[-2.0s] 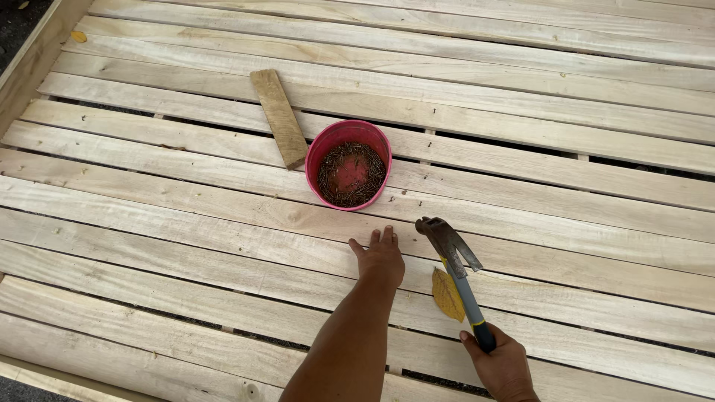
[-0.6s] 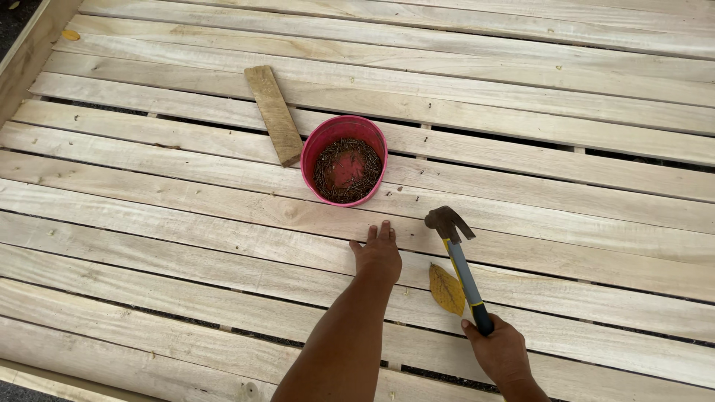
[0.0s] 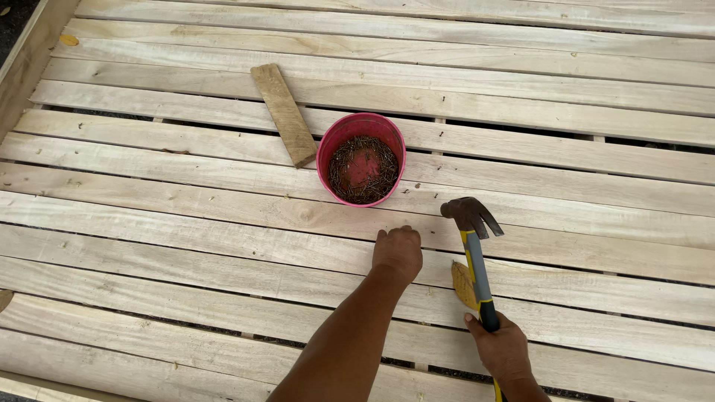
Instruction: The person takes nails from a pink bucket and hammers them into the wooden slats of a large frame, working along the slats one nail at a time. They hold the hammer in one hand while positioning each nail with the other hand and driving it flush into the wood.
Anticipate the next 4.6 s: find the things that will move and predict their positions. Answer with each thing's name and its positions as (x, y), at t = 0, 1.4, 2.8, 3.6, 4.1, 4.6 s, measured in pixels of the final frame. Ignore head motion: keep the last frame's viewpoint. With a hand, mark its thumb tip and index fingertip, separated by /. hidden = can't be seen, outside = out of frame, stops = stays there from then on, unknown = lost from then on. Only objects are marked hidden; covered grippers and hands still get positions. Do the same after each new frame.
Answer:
claw hammer with grey and yellow handle: (476, 264) (479, 262) (470, 272) (461, 286) (463, 294) (463, 298)
small metal nail: hidden (372, 173) (406, 252) (424, 260) stops
left hand: (407, 251)/(411, 248) (372, 180)/(377, 173) (405, 249)/(406, 247) (420, 256)/(421, 255) (419, 254)/(419, 253) (403, 260)/(408, 245)
right hand: (465, 316)/(475, 332) (467, 309)/(477, 321) (462, 332)/(473, 351) (461, 347)/(474, 353) (466, 358)/(479, 367) (471, 362)/(482, 375)

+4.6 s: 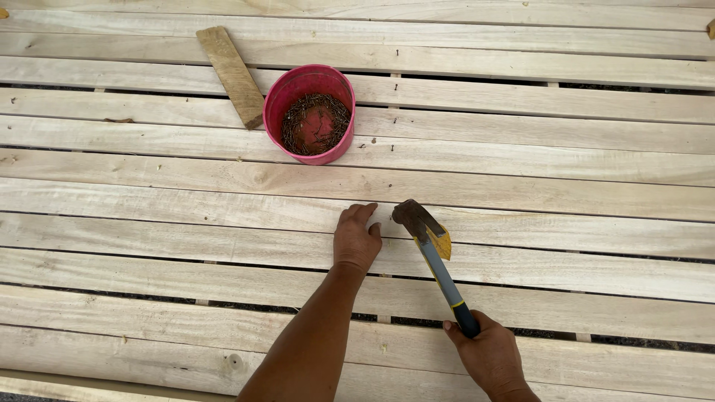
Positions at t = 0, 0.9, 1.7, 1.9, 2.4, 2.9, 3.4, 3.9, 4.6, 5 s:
claw hammer with grey and yellow handle: (435, 261) (434, 251) (441, 247) (462, 237) (466, 225) (468, 208) (466, 215) (459, 214) (459, 208) (454, 217)
pink bucket of nails: (309, 114) (309, 114) (309, 114) (309, 114) (309, 114) (309, 114) (317, 121) (332, 173) (326, 167) (326, 167)
yellow leaf: (440, 242) (440, 242) (440, 242) (433, 239) (364, 241) (288, 240) stops
left hand: (373, 229)/(377, 214) (370, 243)/(369, 234) (371, 246)/(373, 230) (406, 264)/(417, 264) (377, 225)/(366, 231) (324, 145)/(325, 132) (338, 159)/(339, 155) (346, 208)/(344, 210) (342, 192)/(342, 190) (329, 187)/(336, 178)
right hand: (445, 323)/(456, 335) (448, 314)/(462, 324) (446, 307)/(460, 317) (450, 295)/(464, 316) (446, 278)/(460, 300) (448, 254)/(456, 279) (448, 263)/(453, 284) (443, 253)/(449, 272) (441, 251)/(448, 270) (435, 266)/(443, 283)

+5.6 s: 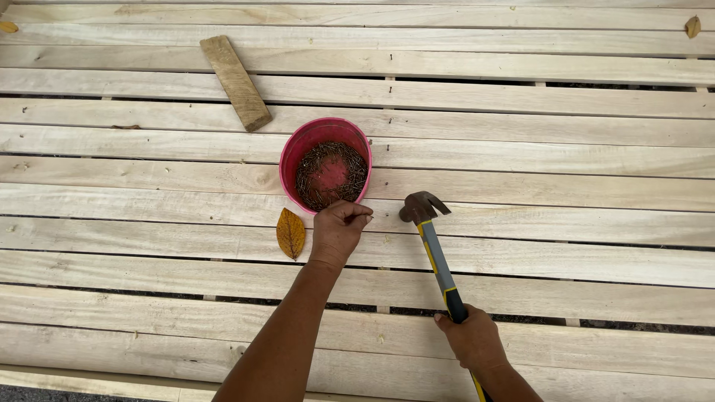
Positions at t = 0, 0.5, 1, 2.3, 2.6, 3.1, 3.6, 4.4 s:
claw hammer with grey and yellow handle: (435, 255) (434, 259) (432, 261) (436, 276) (432, 275) (441, 281) (448, 256) (447, 256)
pink bucket of nails: (325, 166) (325, 166) (325, 166) (325, 166) (325, 166) (325, 166) (325, 166) (328, 191)
small metal nail: (369, 217) (383, 244) stops
left hand: (370, 217)/(371, 213) (383, 243)/(384, 241) (384, 247)/(386, 248) (364, 258)/(370, 256) (364, 259)/(369, 258) (368, 261)/(372, 260) (378, 239)/(383, 237) (349, 221)/(355, 216)
right hand: (435, 316)/(448, 330) (438, 318)/(448, 331) (435, 319)/(446, 332) (441, 337)/(452, 341) (445, 337)/(457, 345) (449, 338)/(466, 345) (442, 310)/(455, 325) (443, 305)/(453, 321)

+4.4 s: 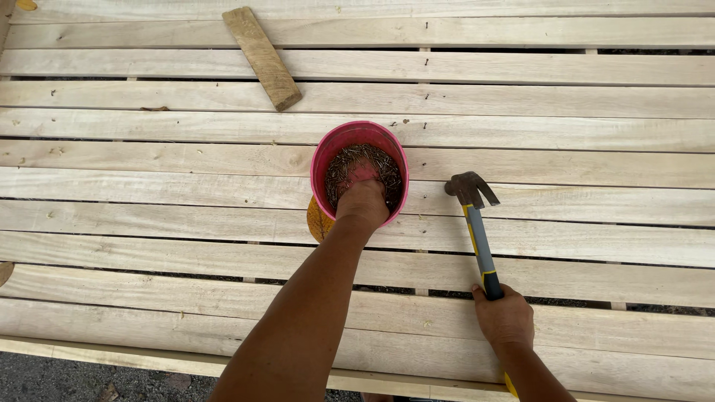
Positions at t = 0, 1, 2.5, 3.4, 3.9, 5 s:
claw hammer with grey and yellow handle: (477, 238) (477, 235) (465, 290) (456, 292) (454, 283) (461, 277)
small metal nail: hidden (379, 185) (417, 263) (418, 266) hidden hidden
left hand: (377, 203)/(383, 198) (379, 180)/(384, 176) (413, 250)/(415, 248) (411, 254)/(413, 250) (391, 261)/(398, 257) (394, 263)/(404, 257)
right hand: (473, 287)/(483, 302) (462, 260)/(470, 270) (461, 329)/(473, 337) (457, 333)/(471, 340) (456, 323)/(468, 336) (465, 321)/(482, 333)

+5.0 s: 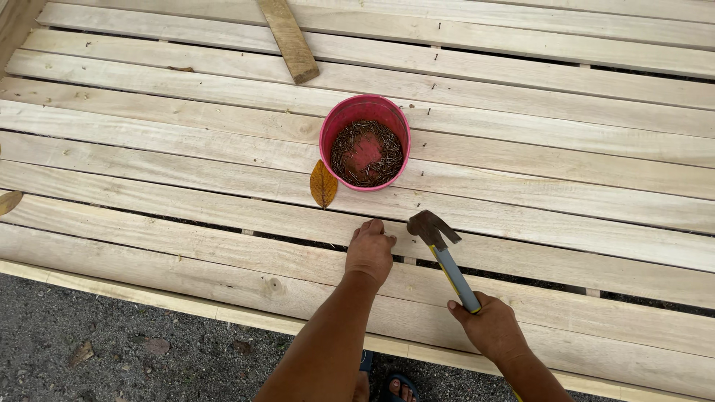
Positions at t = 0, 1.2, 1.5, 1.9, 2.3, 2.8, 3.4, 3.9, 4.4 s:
claw hammer with grey and yellow handle: (448, 266) (444, 284) (455, 294) (464, 291) (464, 257) (470, 258) (472, 265) (470, 258) (459, 272)
pink bucket of nails: (364, 142) (364, 142) (364, 142) (364, 142) (364, 142) (359, 168) (367, 176) (366, 193) (333, 212)
left hand: (386, 246)/(396, 242) (386, 247)/(394, 247) (386, 246)/(392, 248) (386, 246)/(390, 248) (386, 234)/(394, 233) (366, 196)/(370, 164) (390, 218)/(401, 213) (377, 223)/(382, 218) (329, 204)/(330, 200)
right hand: (449, 306)/(463, 322) (449, 324)/(460, 332) (455, 332)/(469, 344) (462, 327)/(473, 342) (454, 292)/(464, 303) (459, 291)/(466, 306) (463, 300)/(467, 313) (457, 287)/(465, 301) (438, 303)/(446, 319)

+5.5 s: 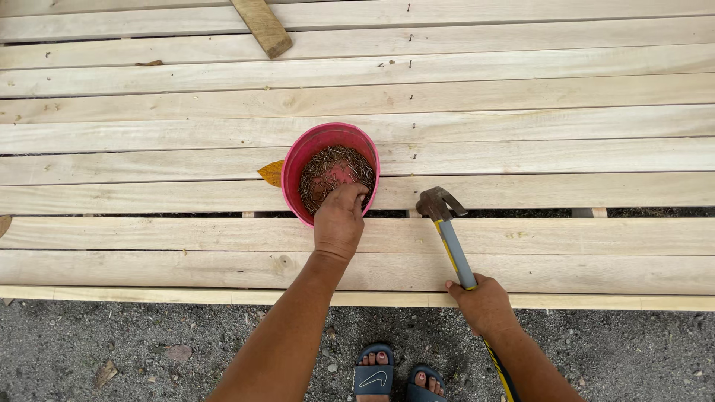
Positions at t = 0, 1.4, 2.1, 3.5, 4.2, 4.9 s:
claw hammer with grey and yellow handle: (452, 247) (459, 278) (458, 270) (463, 236) (469, 224) (469, 222)
small metal nail: (363, 197) (419, 232) stops
left hand: (358, 198)/(363, 191) (414, 229)/(415, 229) (400, 232)/(401, 232) (369, 180)/(356, 156) (355, 185)/(352, 176) (349, 164)/(350, 158)
right hand: (445, 284)/(462, 287) (453, 317)/(461, 326) (456, 308)/(466, 311) (451, 273)/(462, 287) (457, 257)/(470, 271) (456, 256)/(469, 276)

